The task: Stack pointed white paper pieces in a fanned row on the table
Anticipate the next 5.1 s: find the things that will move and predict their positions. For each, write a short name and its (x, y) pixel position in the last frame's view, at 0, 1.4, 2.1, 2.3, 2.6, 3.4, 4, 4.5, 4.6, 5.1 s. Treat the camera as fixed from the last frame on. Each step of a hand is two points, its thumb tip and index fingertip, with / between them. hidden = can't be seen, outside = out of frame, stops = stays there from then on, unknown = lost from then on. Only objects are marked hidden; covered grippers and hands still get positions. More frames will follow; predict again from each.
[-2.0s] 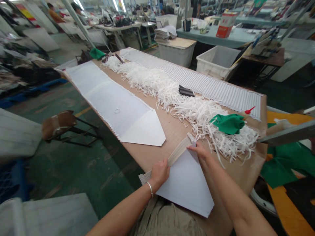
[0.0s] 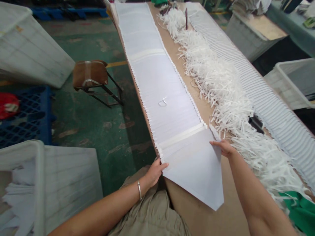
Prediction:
stack of pointed white paper pieces: (194, 164) (193, 160) (189, 161) (193, 160) (194, 162) (202, 164) (205, 170) (206, 173) stops
left hand: (170, 164)/(170, 157) (165, 150)/(163, 151) (167, 147)/(163, 150) (167, 147)/(163, 150) (168, 148)/(164, 151) (178, 151)/(185, 145) (178, 152)/(185, 143) (179, 152)/(185, 144) (179, 153)/(185, 144) (183, 161)/(190, 153)
right hand: (211, 144)/(210, 141) (206, 130)/(207, 130) (192, 137)/(200, 130) (183, 151)/(189, 140) (190, 158)/(195, 146) (206, 154)/(196, 147) (209, 151)/(198, 145) (208, 157)/(197, 149) (210, 161)/(198, 153) (210, 161)/(205, 153)

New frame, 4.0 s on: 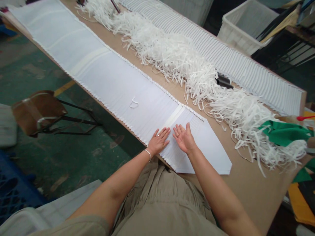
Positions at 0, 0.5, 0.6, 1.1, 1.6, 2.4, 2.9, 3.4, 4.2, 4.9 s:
left hand: (168, 141)/(171, 131) (169, 142)/(171, 132) (169, 142)/(171, 132) (176, 147)/(179, 137) (176, 147)/(179, 137) (182, 149)/(189, 144) (180, 149)/(188, 143) (180, 149)/(188, 142) (189, 154)/(195, 146) unknown
right hand: (191, 127)/(181, 126) (193, 132)/(182, 130) (195, 135)/(185, 133) (195, 135)/(190, 130) (190, 149)/(194, 139) (196, 149)/(197, 143) (194, 144)/(195, 138) (198, 149)/(205, 140) (216, 146)/(207, 144) (219, 165)/(227, 158)

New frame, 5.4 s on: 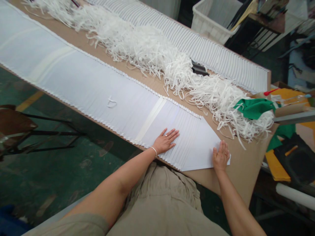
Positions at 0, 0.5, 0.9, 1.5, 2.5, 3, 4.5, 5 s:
left hand: (175, 144)/(179, 134) (186, 151)/(190, 141) (187, 150)/(191, 140) (175, 145)/(175, 135) (180, 147)/(179, 136) (198, 154)/(199, 144) (155, 146)/(146, 138) (120, 132)/(115, 123)
right hand: (213, 150)/(219, 143) (207, 145)/(212, 136) (212, 148)/(217, 139) (188, 140)/(187, 127) (205, 142)/(205, 132) (202, 150)/(204, 138) (187, 141)/(187, 130) (154, 127)/(156, 115)

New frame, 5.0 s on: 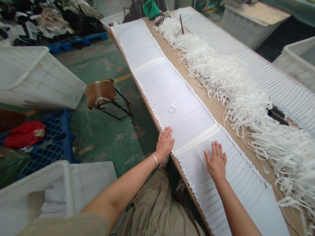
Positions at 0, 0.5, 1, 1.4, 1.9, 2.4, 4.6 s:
small curled white strip: (172, 108) (171, 105) (210, 166) (265, 224) outside hidden hidden
left hand: (174, 138)/(173, 129) (169, 108)/(170, 109) (203, 169)/(206, 170) (207, 172)/(216, 171) (200, 164)/(202, 157) (193, 161)/(194, 154) (122, 70)/(126, 69)
right hand: (207, 152)/(214, 143) (199, 163)/(210, 156) (211, 160)/(204, 155) (278, 223)/(266, 218) outside unknown

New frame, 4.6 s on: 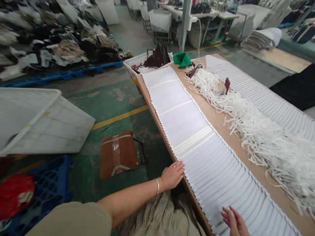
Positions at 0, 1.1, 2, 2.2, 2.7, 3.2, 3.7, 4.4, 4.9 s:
left hand: (182, 177)/(186, 172) (149, 109)/(152, 109) (151, 104)/(153, 103) (151, 105)/(153, 104) (151, 101)/(155, 102) (157, 112)/(160, 112) (167, 139)/(171, 141) (189, 142)/(195, 141) (193, 144)/(200, 143)
right hand: (228, 212)/(228, 208) (172, 125)/(177, 131) unknown

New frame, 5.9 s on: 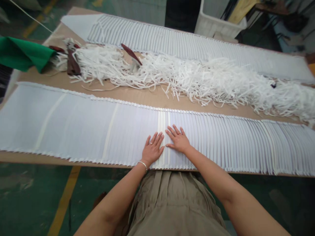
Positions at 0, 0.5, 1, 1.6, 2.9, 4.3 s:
left hand: (163, 147)/(164, 136) (168, 145)/(167, 134) (235, 165)/(237, 156) (286, 166)/(289, 159) (292, 141)/(289, 140) (285, 131)/(279, 130)
right hand: (167, 146)/(167, 131) (213, 171)/(216, 159) (276, 205)/(279, 196) (308, 215)/(300, 207) outside outside

